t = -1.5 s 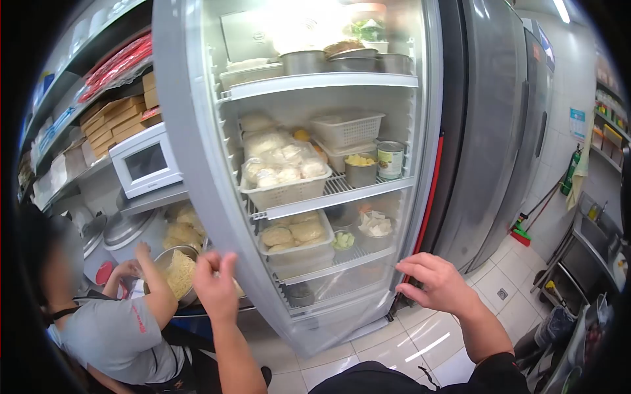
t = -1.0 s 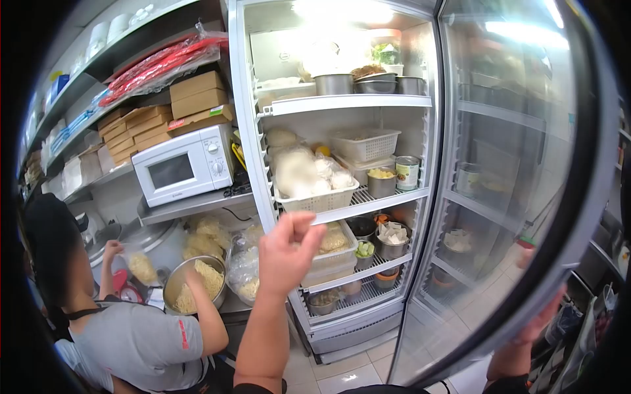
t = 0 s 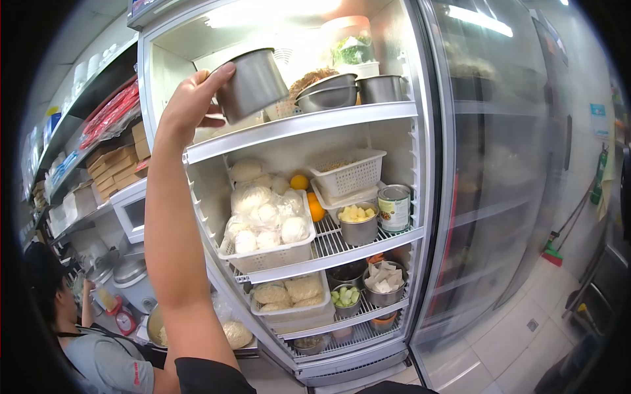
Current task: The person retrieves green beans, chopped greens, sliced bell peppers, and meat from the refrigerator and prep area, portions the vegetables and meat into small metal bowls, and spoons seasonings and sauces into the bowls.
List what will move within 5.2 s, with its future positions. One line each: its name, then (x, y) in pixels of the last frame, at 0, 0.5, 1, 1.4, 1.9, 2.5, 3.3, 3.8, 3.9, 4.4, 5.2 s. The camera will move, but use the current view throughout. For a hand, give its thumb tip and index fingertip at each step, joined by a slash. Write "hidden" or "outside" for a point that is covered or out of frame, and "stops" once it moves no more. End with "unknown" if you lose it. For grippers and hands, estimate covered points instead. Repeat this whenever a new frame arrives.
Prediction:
steel canister of raw meat: (250, 85) (306, 202) (347, 254) (395, 307) (383, 328) (369, 332) (354, 337) (353, 344) (347, 344) (349, 343) (234, 121)
handful of raw meat slices: hidden hidden hidden hidden hidden (386, 312) (366, 334) (354, 345) (352, 347) (361, 326) (485, 329)
left hand: (232, 69)/(226, 87) (297, 226)/(282, 218) (331, 287)/(321, 268) (370, 329)/(368, 314) (362, 350)/(359, 335) (355, 350)/(348, 336) (345, 358)/(337, 344) (341, 367)/(334, 353) (338, 366)/(332, 352) (337, 362)/(331, 348) (215, 121)/(214, 128)

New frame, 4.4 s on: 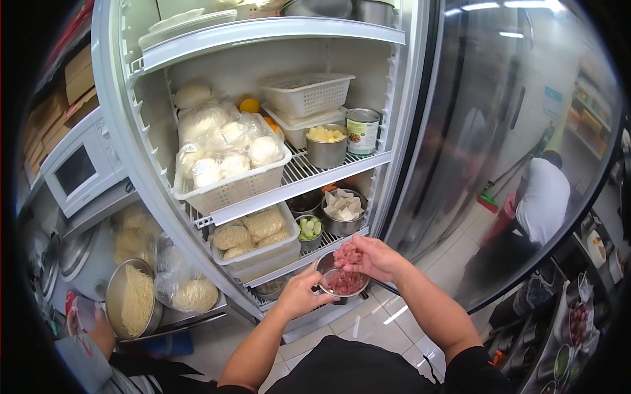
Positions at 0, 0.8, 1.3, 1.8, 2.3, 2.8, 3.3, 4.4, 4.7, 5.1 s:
glass refrigerator door: (503, 158) (503, 158) (503, 158) (529, 160) (486, 317) hidden hidden hidden hidden hidden
steel canister of raw meat: (343, 276) outside hidden hidden hidden hidden hidden hidden hidden hidden
handful of raw meat slices: (348, 255) (462, 251) (501, 306) (505, 340) outside hidden hidden hidden hidden hidden
left hand: (335, 299)/(324, 285) outside/(208, 4) outside (552, 242)/(561, 229) (540, 273)/(546, 264) (526, 337)/(532, 328) outside unknown
right hand: (349, 245)/(343, 249) (469, 238)/(475, 245) (517, 293)/(514, 297) (520, 335)/(517, 335) unknown

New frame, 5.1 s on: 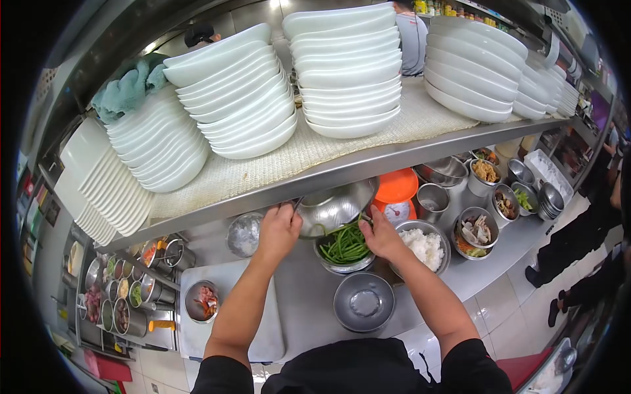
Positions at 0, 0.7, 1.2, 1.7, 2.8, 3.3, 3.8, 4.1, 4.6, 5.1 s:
handful of raw meat slices: (205, 295) (205, 295) (205, 295) (205, 295) (205, 295) (201, 291) (232, 326) (216, 318) (481, 290) (505, 241)
bunch of bell pepper strips: (208, 308) (208, 308) (208, 308) (208, 308) (208, 308) (204, 305) (224, 338) (215, 334) (470, 307) (508, 252)
small steel bowl: (203, 301) (203, 301) (203, 301) (203, 301) (203, 301) (197, 300) (220, 333) (206, 328) (475, 300) (512, 246)
large steel bowl: (333, 207) (316, 202) (318, 197) stops
pile of green beans: (345, 244) (346, 241) (348, 241) (343, 228) (266, 283) (271, 288) (283, 288) (418, 276) (529, 265) (524, 229)
medium steel bowl: (345, 248) (347, 243) (353, 240) (348, 227) (274, 281) (277, 286) (285, 287) (418, 276) (529, 264) (524, 228)
white paper bowl: (84, 148) (84, 148) (84, 148) (85, 153) (249, 331) (235, 331) hidden hidden hidden hidden
left hand: (299, 215)/(295, 209) (285, 199)/(285, 200) (321, 241)/(313, 235) (63, 155)/(58, 147) (219, 334)/(227, 333) (184, 312)/(189, 310) (205, 331)/(206, 324) (192, 331)/(197, 317) (458, 303)/(458, 294) (511, 253)/(503, 253)
right hand: (361, 221)/(376, 207) (375, 232)/(380, 224) (376, 227)/(385, 222) (373, 222)/(372, 216) (285, 273)/(286, 268) (285, 280)/(288, 275) (314, 284)/(318, 279) (458, 282)/(458, 275) (546, 271)/(545, 272) (537, 239)/(536, 240)

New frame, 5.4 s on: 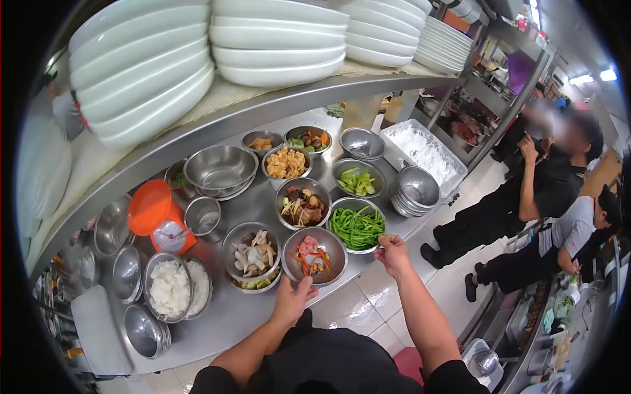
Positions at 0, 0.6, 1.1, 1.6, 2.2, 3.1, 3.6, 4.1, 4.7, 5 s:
small steel bowl: (314, 256) (297, 256) stops
steel canister of black seasoning: hidden hidden (520, 95) (512, 96) (505, 97) (516, 161) (436, 216) (387, 264) (373, 255) (370, 254)
small metal spoon: hidden hidden hidden hidden hidden (522, 170) hidden hidden (355, 268) (348, 267)
left hand: (308, 278)/(302, 273) (308, 293)/(289, 291) (372, 262)/(365, 260) (475, 165)/(466, 154) (523, 147)/(521, 138) (528, 185)/(533, 164) (473, 243)/(476, 228) (372, 282)/(365, 277) (371, 278)/(362, 277) (364, 278)/(355, 278)
right hand: (380, 237)/(380, 238) (491, 144)/(489, 144) (523, 99)/(523, 101) (524, 113)/(526, 108) (508, 103)/(510, 104) (520, 180)/(526, 170) (452, 238)/(460, 215) (407, 281)/(413, 254) (394, 276)/(400, 249) (391, 274)/(396, 248)

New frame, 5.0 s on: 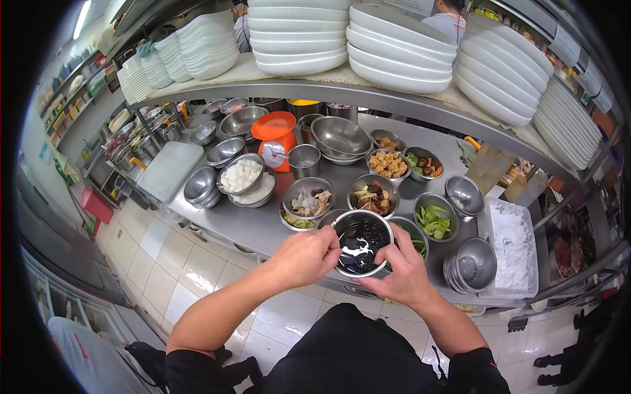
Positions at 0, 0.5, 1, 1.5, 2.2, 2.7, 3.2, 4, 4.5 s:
steel canister of black seasoning: (360, 243) (365, 238) (420, 220) (409, 231) (534, 273) hidden hidden hidden hidden
small metal spoon: (342, 243) (335, 240) (335, 227) (335, 214) hidden hidden hidden hidden hidden
left hand: (338, 254)/(333, 248) (322, 235)/(316, 234) (307, 227)/(307, 222) (316, 221)/(316, 216) (328, 228)/(329, 208) (296, 251)/(299, 254) (318, 245)/(313, 246) unknown
right hand: (361, 277)/(382, 260) (367, 270)/(389, 256) (413, 252)/(439, 243) (406, 261)/(430, 251) (519, 301)/(538, 302) unknown

